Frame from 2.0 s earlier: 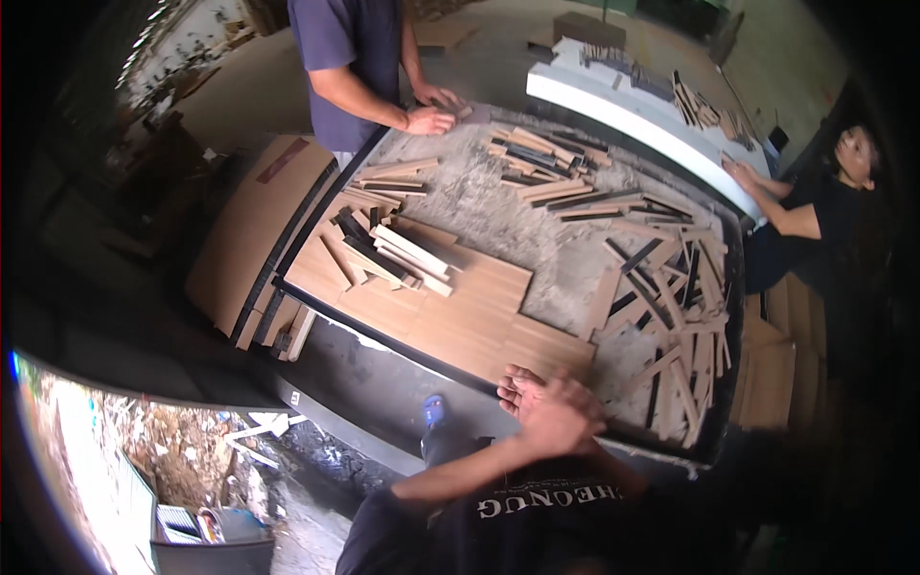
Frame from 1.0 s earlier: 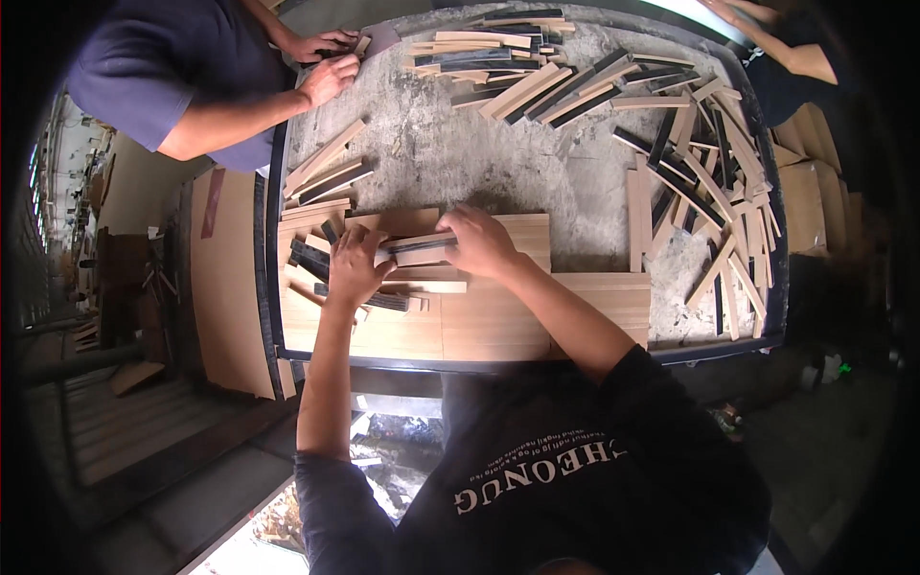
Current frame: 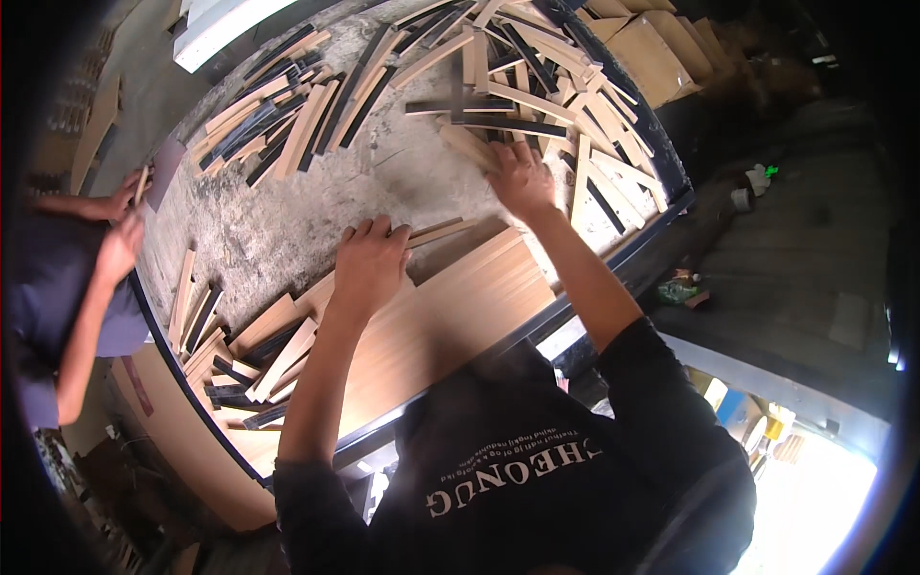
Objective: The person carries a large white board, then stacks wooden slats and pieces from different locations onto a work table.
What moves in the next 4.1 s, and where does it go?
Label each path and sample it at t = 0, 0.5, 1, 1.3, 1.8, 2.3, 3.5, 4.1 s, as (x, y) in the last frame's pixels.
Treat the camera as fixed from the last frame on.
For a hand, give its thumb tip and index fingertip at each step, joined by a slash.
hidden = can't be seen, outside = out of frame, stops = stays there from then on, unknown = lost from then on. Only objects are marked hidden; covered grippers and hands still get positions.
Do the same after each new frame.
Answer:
bundle of tan and black slats: (436, 233) (473, 227) hidden hidden hidden hidden hidden hidden
pair of tan wooden slats: (471, 148) (486, 164) (446, 239) (468, 226) hidden hidden hidden hidden
small bunch of wooden slats: hidden hidden (585, 175) (585, 175) (585, 175) (589, 168) (577, 256) (622, 242)
left hand: (405, 252)/(407, 234) (449, 257)/(455, 244) (417, 238)/(412, 231) (439, 233)/(437, 215) (504, 241)/(503, 205) (533, 193)/(545, 169) (513, 243)/(511, 223) (574, 276)/(570, 269)
right hand: (495, 174)/(502, 144) (513, 180)/(513, 162) (471, 236)/(457, 218) (528, 218)/(515, 183) (568, 215)/(589, 180) (608, 192)/(604, 172) (574, 250)/(567, 244) (610, 240)/(613, 237)

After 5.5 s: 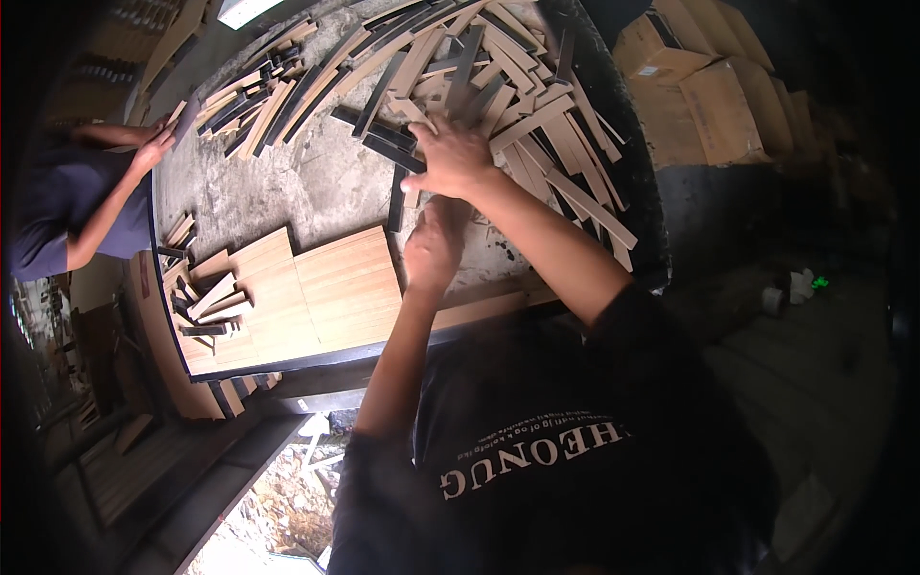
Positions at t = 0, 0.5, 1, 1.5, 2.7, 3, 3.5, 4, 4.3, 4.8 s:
tan wooden slat: (428, 208) (468, 291) (467, 294) hidden hidden hidden hidden hidden hidden hidden
black-faced wooden slat: (395, 152) (445, 146) (453, 251) (456, 277) hidden hidden hidden hidden hidden hidden
black-faced wooden slat: (397, 201) (397, 201) (393, 169) (340, 238) hidden hidden hidden hidden hidden hidden
long tan wooden slat: (591, 210) (591, 210) (591, 210) (591, 210) (591, 210) (587, 204) (612, 215) (602, 226) (566, 227) (436, 244)
tan wooden slat: hidden hidden hidden hidden hidden hidden (549, 209) (519, 265) hidden hidden
left hand: (451, 231)/(436, 203) (450, 294)/(448, 291) (379, 206)/(373, 181) (451, 276)/(448, 264) (505, 239)/(503, 225) (489, 275)/(495, 261) (508, 208)/(512, 202) (512, 271)/(519, 249) (507, 266)/(506, 252) (382, 333)/(377, 320)
right hand: (420, 171)/(417, 123) (472, 178)/(477, 157) (500, 257)/(487, 239) (481, 300)/(474, 270) (526, 287)/(531, 269) (594, 252)/(620, 220) (628, 237)/(631, 205) (636, 259)/(630, 238) (605, 265)/(600, 236) (473, 247)/(472, 243)

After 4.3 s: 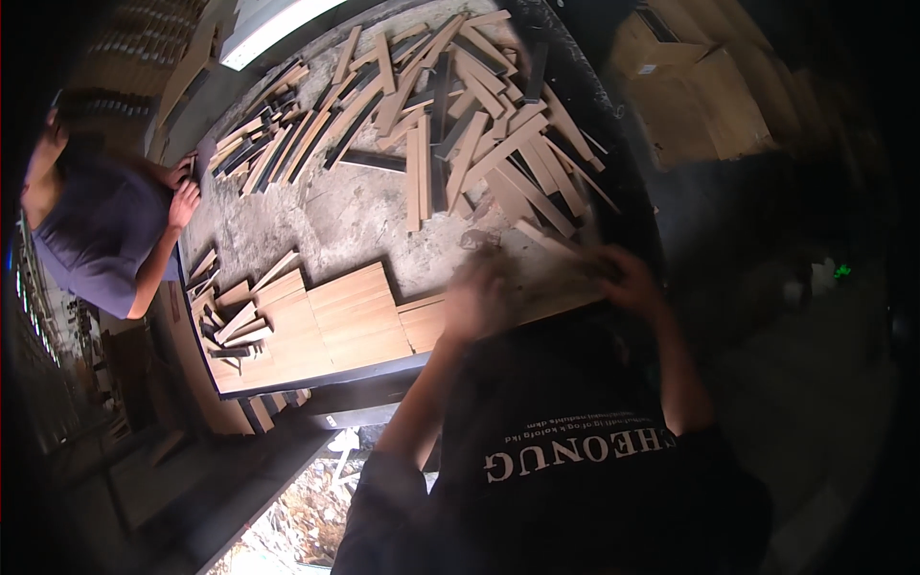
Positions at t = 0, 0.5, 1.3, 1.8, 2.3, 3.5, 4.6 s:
long tan wooden slat: (553, 244) (430, 269) (472, 266) (469, 276) (466, 268) hidden hidden
tan wooden slat: (413, 180) (413, 180) (413, 180) (413, 180) (413, 180) (354, 245) (343, 263)
bunch of black-edged slats: hidden hidden hidden hidden hidden (468, 191) (431, 267)
left hand: (500, 286)/(498, 273) (385, 353)/(380, 341) (437, 283)/(435, 280) (431, 286)/(431, 282) (436, 255)/(430, 234) (334, 255)/(341, 240) (428, 187)/(413, 176)
right hand: (596, 280)/(591, 250) (466, 270)/(466, 266) (517, 314)/(534, 315) (513, 284)/(519, 269) (512, 264)/(514, 248) (494, 229)/(489, 176) (436, 264)/(441, 257)

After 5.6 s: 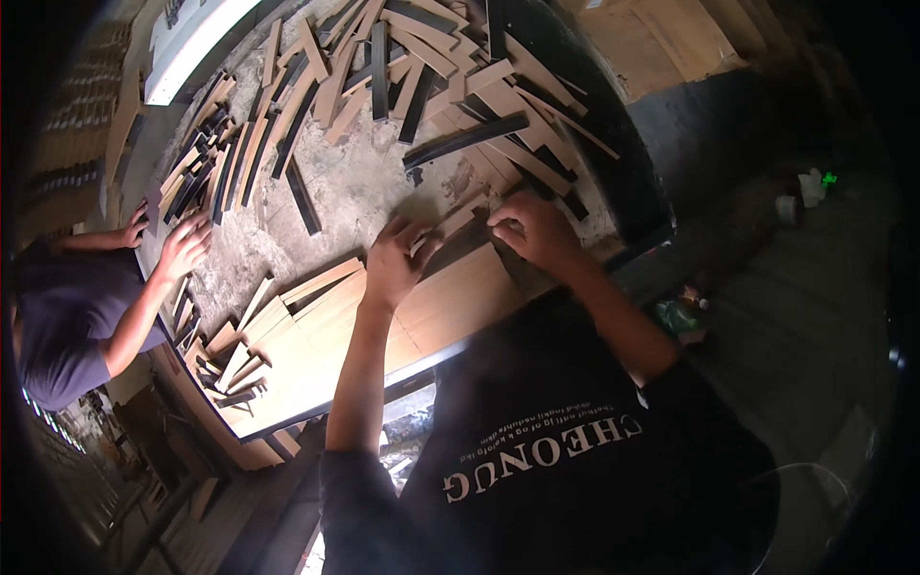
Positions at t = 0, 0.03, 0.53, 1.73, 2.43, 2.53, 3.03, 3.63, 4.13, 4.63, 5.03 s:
bunch of black-edged slats: (453, 223) (453, 221) (440, 216) (448, 278) (430, 246) (428, 220) (434, 246) hidden hidden hidden hidden
pale wooden slat: hidden hidden hidden hidden hidden hidden (231, 365) (231, 365) (231, 365) (238, 355) (221, 291)
left hand: (435, 236)/(432, 222) (434, 236)/(431, 222) (414, 230)/(415, 221) (428, 280)/(420, 263) (345, 271)/(333, 263) (354, 268)/(340, 258) (443, 289)/(419, 261) (319, 283)/(286, 270) (283, 307)/(259, 294) (244, 358)/(232, 348) (237, 285)/(230, 281)
right hand: (499, 225)/(494, 211) (497, 228)/(491, 213) (483, 244)/(479, 237) (478, 247)/(477, 230) (485, 215)/(483, 207) (491, 202)/(489, 193) (479, 219)/(467, 214) (354, 277)/(340, 247) (336, 309)/(323, 284) (270, 319)/(262, 298) (272, 325)/(260, 305)

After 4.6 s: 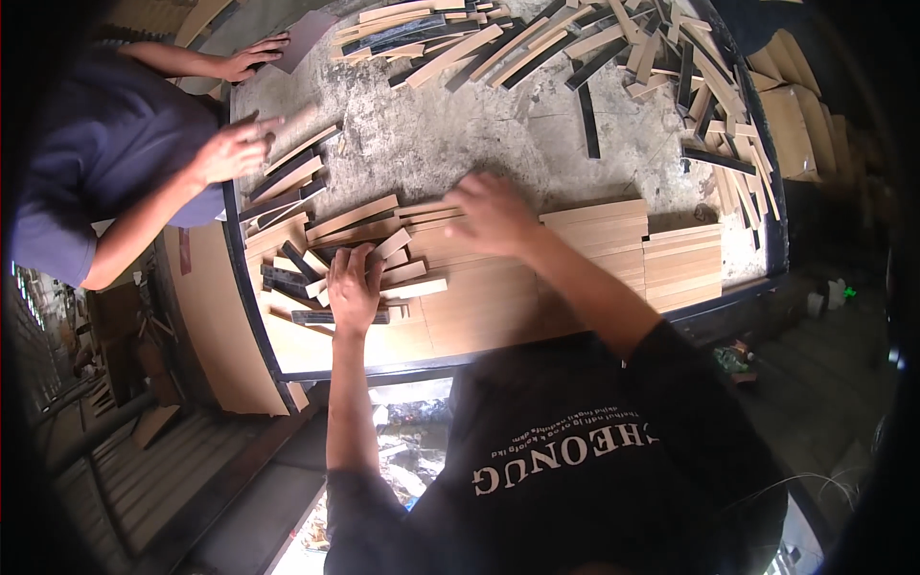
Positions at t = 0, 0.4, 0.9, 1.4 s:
pale wooden slat: (377, 256) (413, 161) (463, 194) (447, 204)
left hand: (375, 265)/(365, 246) (432, 167)/(425, 157) (400, 216)/(390, 192) (390, 225)/(389, 216)
right hand: (458, 225)/(458, 197) (452, 234)/(452, 204) (459, 233)/(460, 177) (484, 209)/(479, 177)

